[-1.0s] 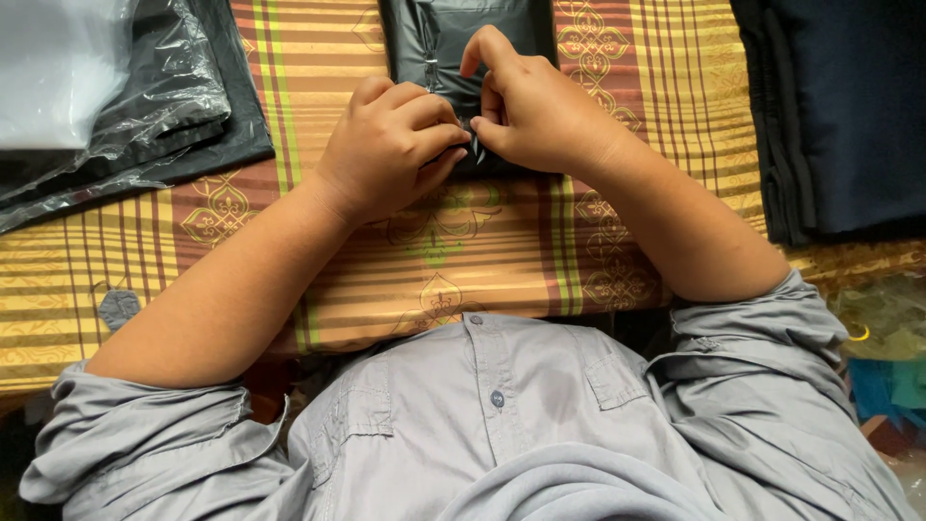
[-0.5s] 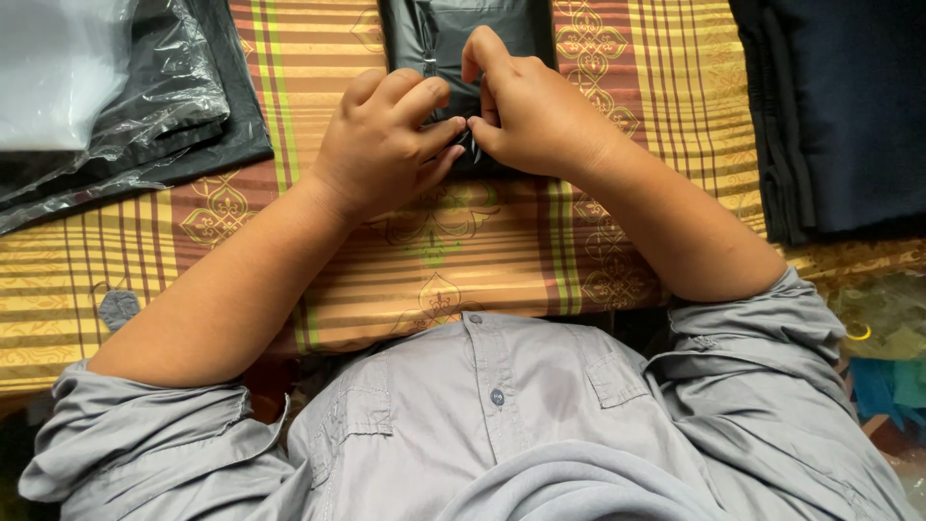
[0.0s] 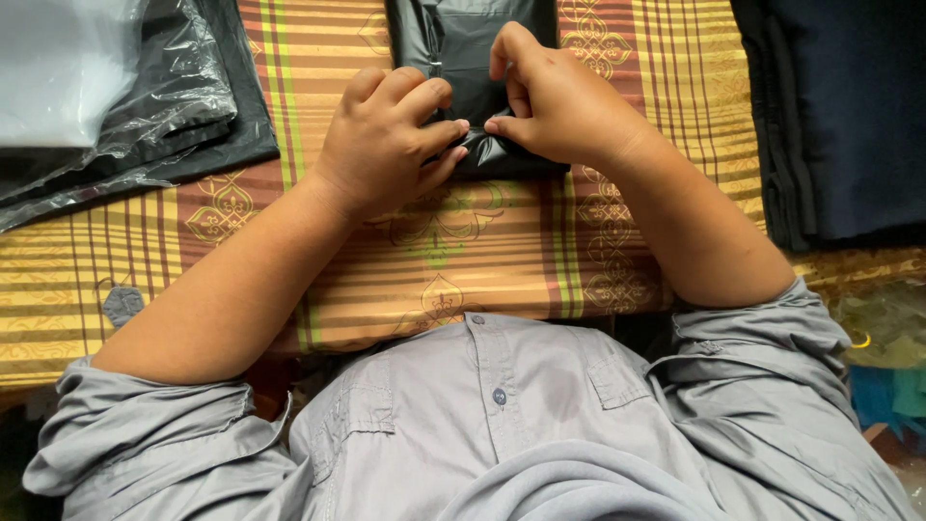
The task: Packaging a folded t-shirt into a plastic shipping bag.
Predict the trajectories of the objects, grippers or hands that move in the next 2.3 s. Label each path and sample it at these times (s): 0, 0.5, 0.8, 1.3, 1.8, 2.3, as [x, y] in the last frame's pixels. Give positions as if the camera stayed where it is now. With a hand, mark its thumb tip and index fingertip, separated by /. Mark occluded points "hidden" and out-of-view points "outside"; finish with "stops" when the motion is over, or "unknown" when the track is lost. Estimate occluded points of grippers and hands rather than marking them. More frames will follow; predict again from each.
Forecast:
black plastic shipping package: [476, 77] [477, 75] [474, 74] [474, 72] [454, 41] [467, 94]
left hand: [464, 146]/[459, 133] [463, 146]/[458, 134] [462, 146]/[457, 132] [462, 146]/[454, 128] [303, 5]/outside [442, 145]/[441, 122]
right hand: [491, 128]/[501, 81] [500, 129]/[506, 80] [484, 125]/[507, 71] [493, 136]/[504, 78] [523, 46]/outside [497, 127]/[495, 72]

